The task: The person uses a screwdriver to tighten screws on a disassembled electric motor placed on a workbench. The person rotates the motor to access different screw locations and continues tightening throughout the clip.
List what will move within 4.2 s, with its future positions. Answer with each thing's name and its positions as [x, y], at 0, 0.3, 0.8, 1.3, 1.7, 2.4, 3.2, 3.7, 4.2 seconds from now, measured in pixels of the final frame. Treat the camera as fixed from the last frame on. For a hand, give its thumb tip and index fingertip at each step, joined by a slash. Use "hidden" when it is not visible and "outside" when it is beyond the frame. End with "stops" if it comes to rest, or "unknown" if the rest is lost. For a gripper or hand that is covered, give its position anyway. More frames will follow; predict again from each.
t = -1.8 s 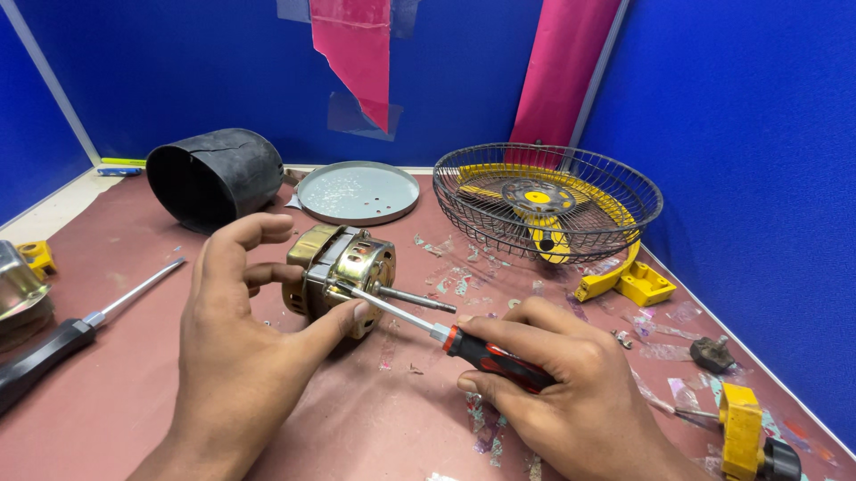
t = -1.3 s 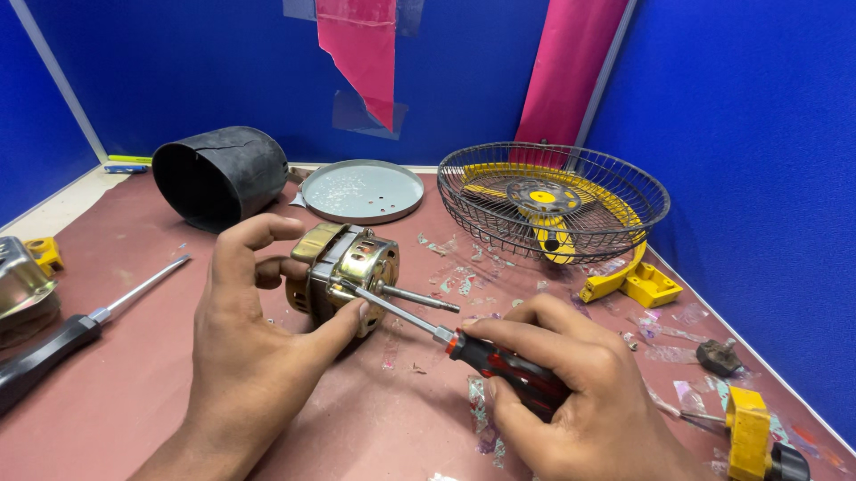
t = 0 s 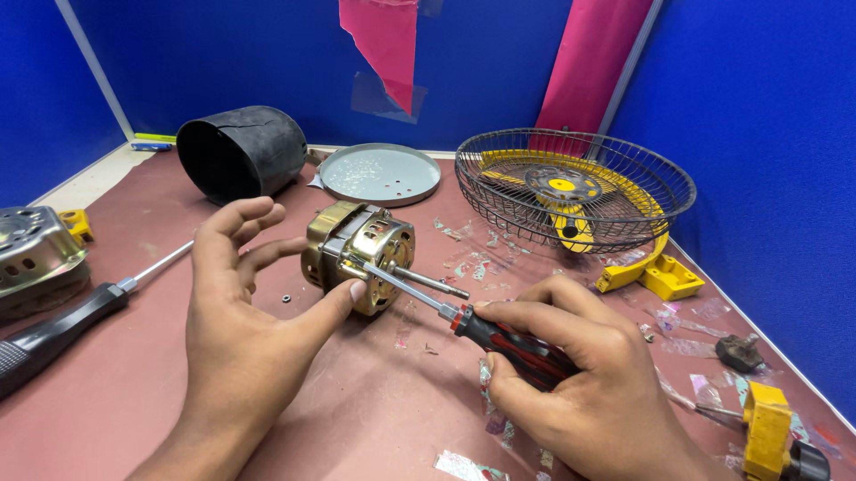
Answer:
red and black screwdriver: [468, 323] [470, 321] [470, 327] [470, 323] [470, 318] [470, 330] [469, 350] [470, 335] [466, 322]
left hand: [359, 293]/[267, 204] [353, 291]/[261, 207] [365, 294]/[287, 211] [370, 289]/[285, 227] [365, 292]/[285, 244] [371, 296]/[298, 242] [372, 301]/[308, 249] [371, 296]/[306, 248] [365, 287]/[300, 248]
right hand: [491, 367]/[483, 312] [492, 364]/[487, 310] [491, 369]/[483, 315] [502, 364]/[487, 317] [506, 350]/[488, 317] [496, 373]/[494, 324] [492, 377]/[484, 359] [508, 358]/[485, 326] [500, 372]/[481, 316]

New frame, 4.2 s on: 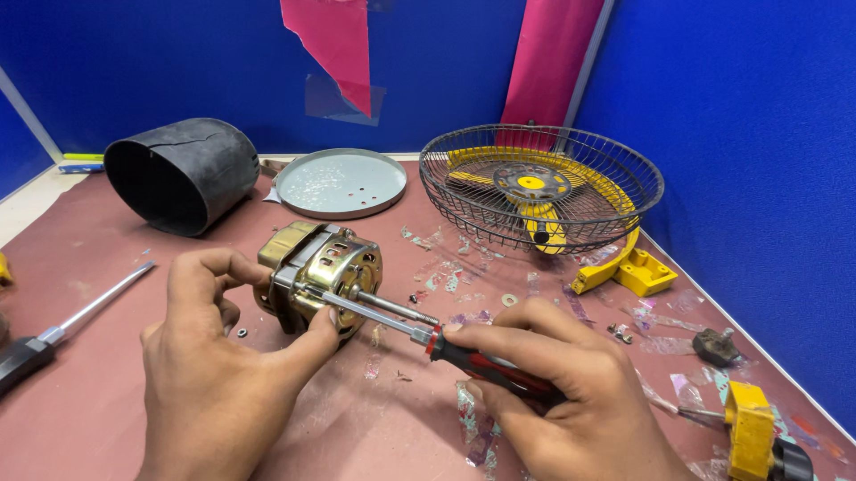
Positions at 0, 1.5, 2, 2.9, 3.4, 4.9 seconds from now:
left hand: [329, 316]/[253, 279] [341, 316]/[263, 276] [332, 317]/[260, 287] [323, 315]/[253, 292] [322, 316]/[235, 282] [331, 320]/[253, 284]
right hand: [479, 395]/[455, 337] [494, 387]/[464, 339] [486, 376]/[463, 328] [478, 383]/[466, 338] [471, 391]/[451, 340] [477, 390]/[465, 332]

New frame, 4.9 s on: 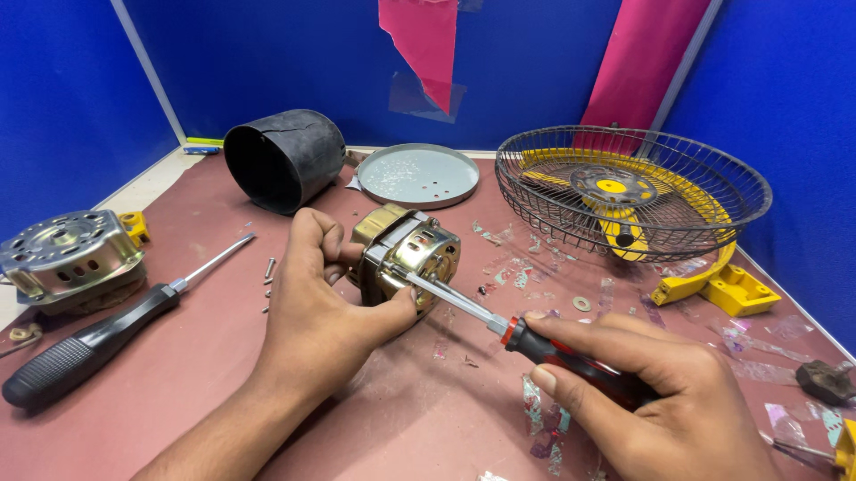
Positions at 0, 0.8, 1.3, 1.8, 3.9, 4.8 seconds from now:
large black-handled screwdriver: [159, 299] [159, 299] [159, 299] [159, 299] [168, 352] [195, 336]
left hand: [406, 297]/[341, 253] [409, 295]/[331, 226] [406, 290]/[324, 221] [404, 294]/[322, 222] [128, 391]/[105, 356] [160, 384]/[135, 345]
right hand: [544, 385]/[535, 326] [541, 373]/[530, 330] [526, 386]/[518, 326] [527, 389]/[521, 334] [533, 390]/[535, 331] [526, 390]/[530, 331]

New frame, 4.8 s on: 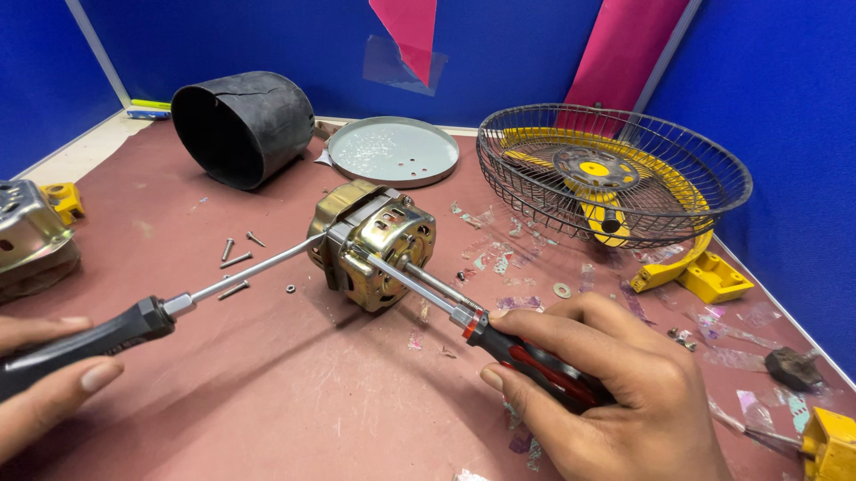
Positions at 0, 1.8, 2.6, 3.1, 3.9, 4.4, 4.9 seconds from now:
red and black screwdriver: [481, 330] [498, 318] [488, 322] [486, 320] stops
large black-handled screwdriver: [144, 321] [128, 307] [138, 306] [89, 285] [95, 280] stops
left hand: [106, 373]/[75, 332] [96, 340]/[63, 325] [95, 343]/[64, 331] [67, 326]/[39, 316] [376, 279]/[286, 162] [372, 276]/[285, 182] [374, 273]/[290, 205]
right hand: [499, 378]/[505, 317] [522, 374]/[520, 318] [510, 377]/[505, 317] [513, 374]/[509, 315] [503, 365]/[502, 309] [510, 359]/[504, 311] [521, 370]/[506, 311]

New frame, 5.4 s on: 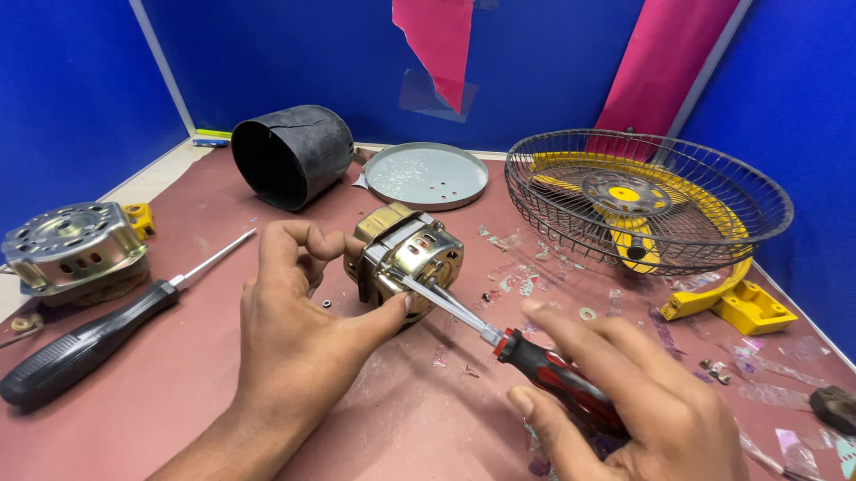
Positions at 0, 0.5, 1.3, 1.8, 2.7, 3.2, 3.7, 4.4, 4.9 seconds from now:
left hand: [406, 301]/[333, 249] [407, 297]/[327, 263] [405, 292]/[330, 266] [414, 295]/[330, 272] [398, 292]/[323, 278] [402, 293]/[328, 269] stops
right hand: [543, 391]/[544, 323] [554, 391]/[533, 335] [522, 405]/[541, 325] [523, 394]/[540, 330] [529, 393]/[525, 332] [535, 388]/[530, 336] [523, 391]/[523, 329] [543, 385]/[525, 335] [530, 388]/[527, 332]

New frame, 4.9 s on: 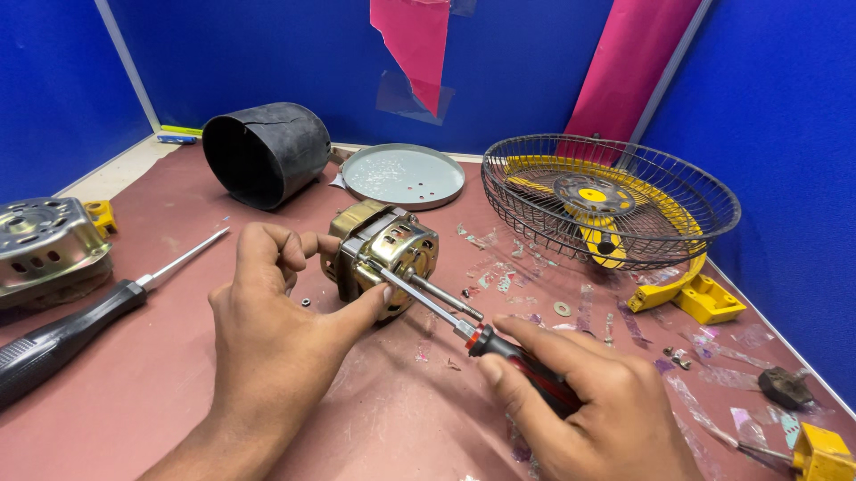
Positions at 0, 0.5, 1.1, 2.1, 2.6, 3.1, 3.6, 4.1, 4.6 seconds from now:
red and black screwdriver: [481, 341] [477, 343] [477, 345] [483, 340] [476, 337] [474, 337] [475, 339] [487, 326] [498, 324]
left hand: [381, 286]/[305, 261] [378, 290]/[304, 265] [380, 289]/[305, 263] [317, 253]/[283, 235] [234, 243]/[214, 223] [288, 299]/[276, 243] [344, 281]/[317, 236] [369, 289]/[313, 197] [343, 276]/[365, 236]
right hand: [504, 377]/[501, 324] [489, 394]/[496, 320] [497, 382]/[498, 324] [512, 374]/[498, 326] [509, 383]/[495, 331] [505, 381]/[497, 328] [504, 385]/[503, 338] [508, 378]/[509, 330] [518, 375]/[519, 328]

